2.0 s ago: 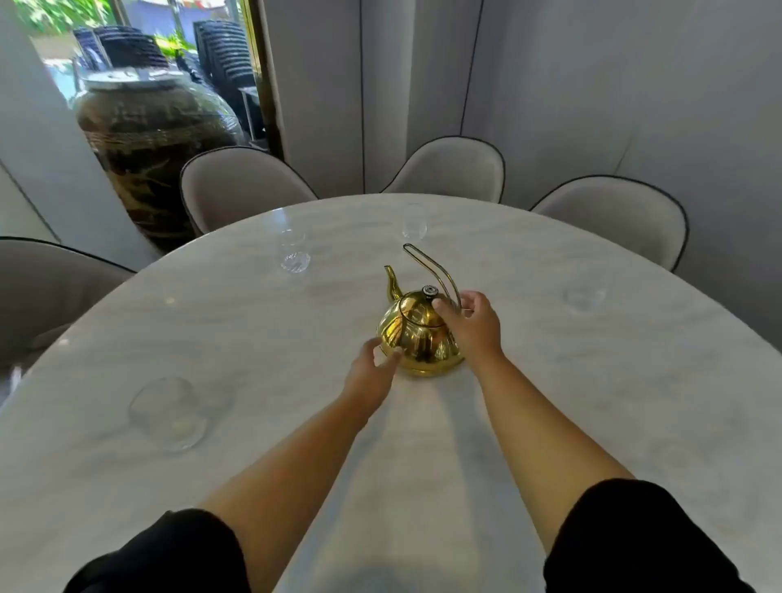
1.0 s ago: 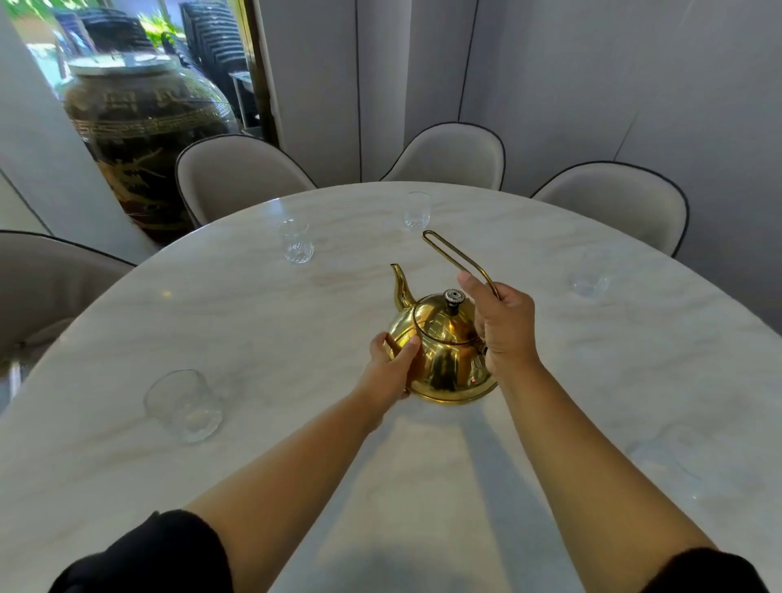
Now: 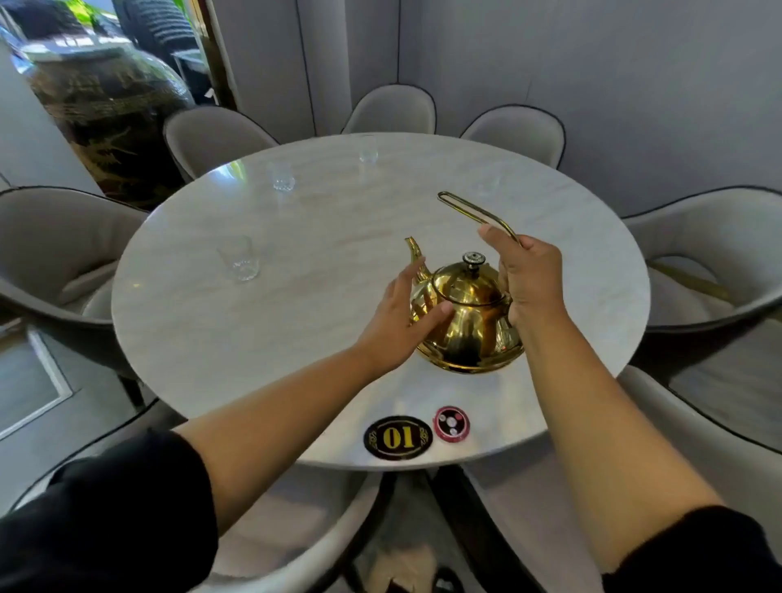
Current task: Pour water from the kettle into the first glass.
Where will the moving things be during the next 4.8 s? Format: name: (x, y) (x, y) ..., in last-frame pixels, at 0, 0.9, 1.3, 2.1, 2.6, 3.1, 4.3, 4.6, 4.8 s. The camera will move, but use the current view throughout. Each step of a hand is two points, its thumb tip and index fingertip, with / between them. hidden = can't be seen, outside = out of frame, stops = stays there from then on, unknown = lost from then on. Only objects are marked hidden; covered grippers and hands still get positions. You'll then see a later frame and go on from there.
golden kettle: (469, 317) (489, 338) (483, 340) (484, 341) (484, 344) (484, 343) (483, 341) (488, 342) (492, 343)
left hand: (450, 301)/(422, 259) (478, 358)/(467, 308) (470, 356)/(462, 312) (468, 349)/(464, 312) (470, 355)/(463, 314) (471, 354)/(463, 313) (472, 355)/(463, 312) (476, 354)/(466, 311) (481, 348)/(472, 312)
right hand: (479, 226)/(513, 261) (467, 257)/(505, 281) (453, 257)/(487, 283) (450, 258)/(480, 284) (447, 261)/(474, 287) (443, 262)/(479, 285) (441, 259)/(478, 283) (452, 258)/(485, 286) (468, 261)/(500, 288)

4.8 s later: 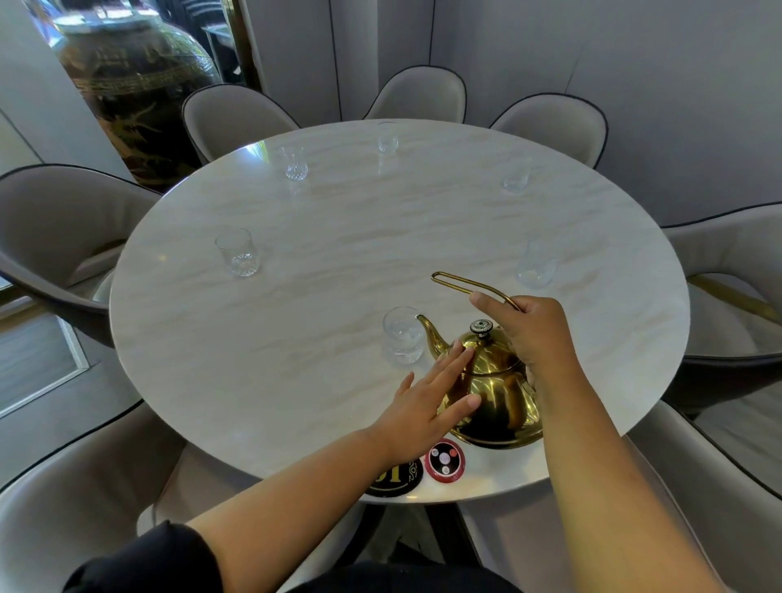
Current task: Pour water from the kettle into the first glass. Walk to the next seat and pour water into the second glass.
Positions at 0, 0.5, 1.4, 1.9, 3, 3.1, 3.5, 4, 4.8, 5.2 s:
golden kettle: (491, 388) (509, 397) outside outside outside outside outside outside (761, 233) (709, 225)
left hand: (478, 392)/(474, 344) (504, 412)/(495, 356) outside outside outside outside outside outside (741, 245)/(721, 225) (693, 241)/(668, 217)
right hand: (471, 288)/(507, 326) (520, 316)/(556, 366) outside outside outside outside outside outside (743, 188)/(774, 196) (692, 175)/(708, 186)

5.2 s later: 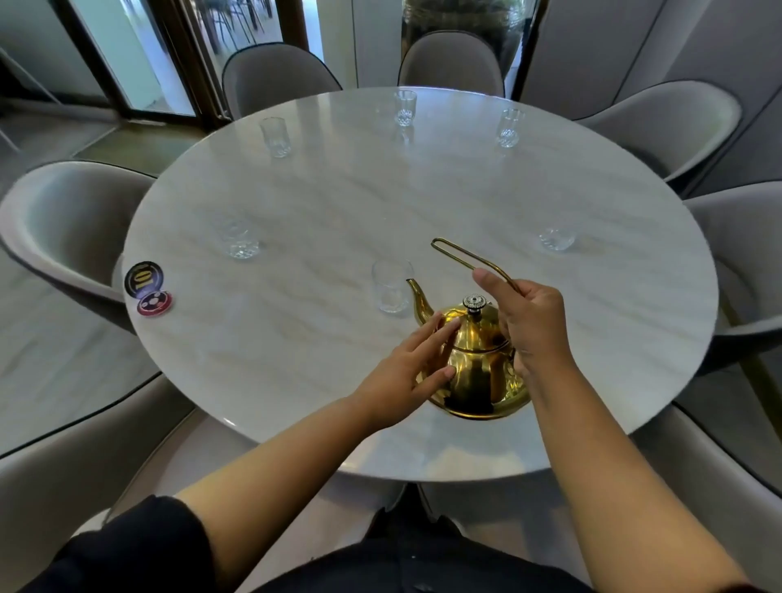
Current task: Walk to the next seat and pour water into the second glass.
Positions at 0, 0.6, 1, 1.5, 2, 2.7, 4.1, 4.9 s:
golden kettle: (475, 362) (468, 322) (467, 316) (464, 312) (464, 312) (463, 309) (464, 318) (507, 408)
left hand: (455, 367)/(459, 316) (453, 337)/(452, 285) (453, 329)/(448, 278) (452, 323)/(444, 275) (452, 323)/(443, 274) (451, 321)/(440, 272) (449, 330)/(448, 281) (493, 397)/(494, 356)
right hand: (474, 268)/(504, 309) (437, 229)/(460, 261) (427, 227)/(459, 249) (419, 224)/(457, 244) (415, 226)/(459, 240) (409, 225)/(449, 240) (437, 230)/(473, 258) (523, 322)/(547, 371)

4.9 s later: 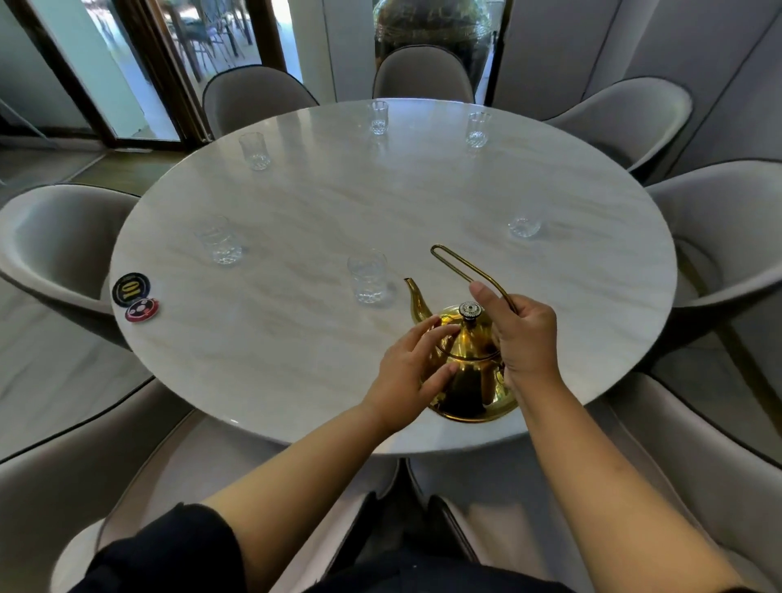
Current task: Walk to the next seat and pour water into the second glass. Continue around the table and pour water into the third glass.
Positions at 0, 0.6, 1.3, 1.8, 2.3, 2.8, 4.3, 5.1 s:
golden kettle: (468, 366) (560, 587) outside outside outside outside (699, 169) (646, 161)
left hand: (457, 360)/(457, 324) (556, 562)/(571, 497) outside outside outside outside (682, 184)/(663, 163) (639, 173)/(610, 156)
right hand: (474, 284)/(497, 325) (619, 488)/(642, 574) outside outside outside outside (680, 126)/(711, 131) (613, 123)/(635, 129)

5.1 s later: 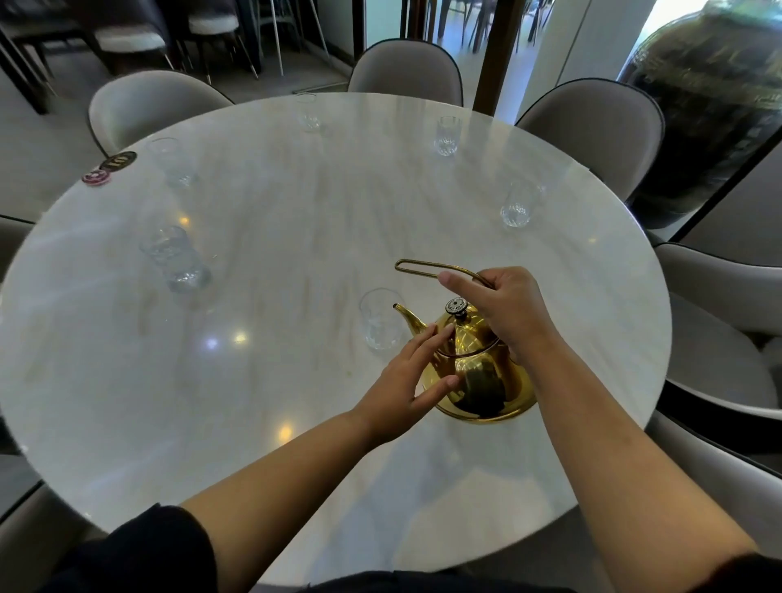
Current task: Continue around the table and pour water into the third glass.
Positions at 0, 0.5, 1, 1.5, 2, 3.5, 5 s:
golden kettle: (474, 366) (473, 358) (473, 352) (474, 353) (474, 351) (478, 351) outside
left hand: (460, 375)/(453, 321) (458, 368)/(448, 317) (457, 368)/(446, 312) (457, 368)/(444, 312) (455, 367)/(442, 310) (459, 365)/(447, 311) outside
right hand: (442, 271)/(481, 306) (427, 265)/(469, 296) (418, 261)/(460, 289) (416, 265)/(461, 287) (411, 264)/(455, 288) (420, 263)/(467, 286) outside

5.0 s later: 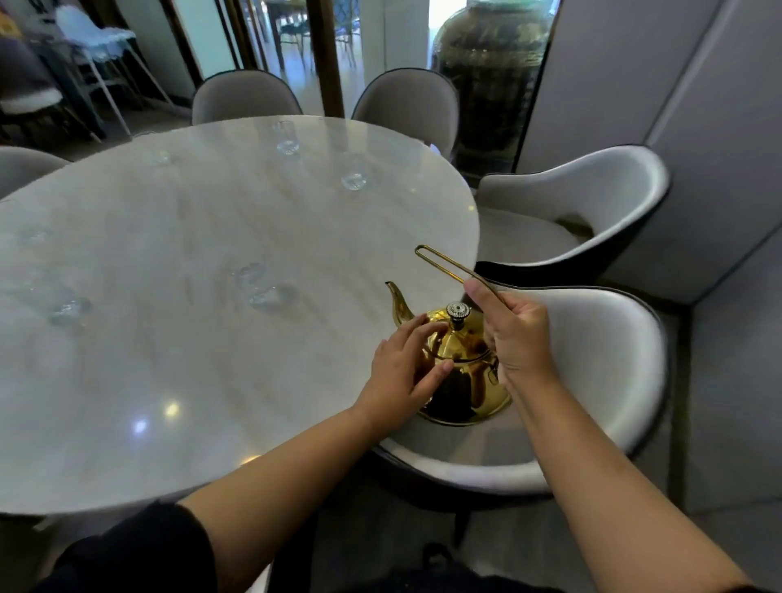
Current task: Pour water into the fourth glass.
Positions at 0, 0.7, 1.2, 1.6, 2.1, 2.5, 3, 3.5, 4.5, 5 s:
golden kettle: (459, 368) (699, 311) (740, 251) (692, 188) (656, 137) (655, 112) (609, 107) (573, 98) (503, 89) (471, 89)
left hand: (451, 359)/(447, 321) (678, 299)/(663, 266) (720, 242)/(703, 219) (676, 185)/(659, 171) (641, 133)/(624, 128) (637, 111)/(619, 109) (593, 107)/(577, 106) (559, 102)/(544, 101) (499, 92)/(485, 100) (467, 93)/(453, 99)
right hand: (468, 279)/(479, 317) (729, 222)/(770, 264) (768, 174)/outside (705, 132)/(736, 150) (663, 90)/(688, 101) (650, 74)/(675, 79) (600, 80)/(620, 78) (563, 72)/(582, 70) (495, 68)/(496, 73) (456, 71)/(466, 65)

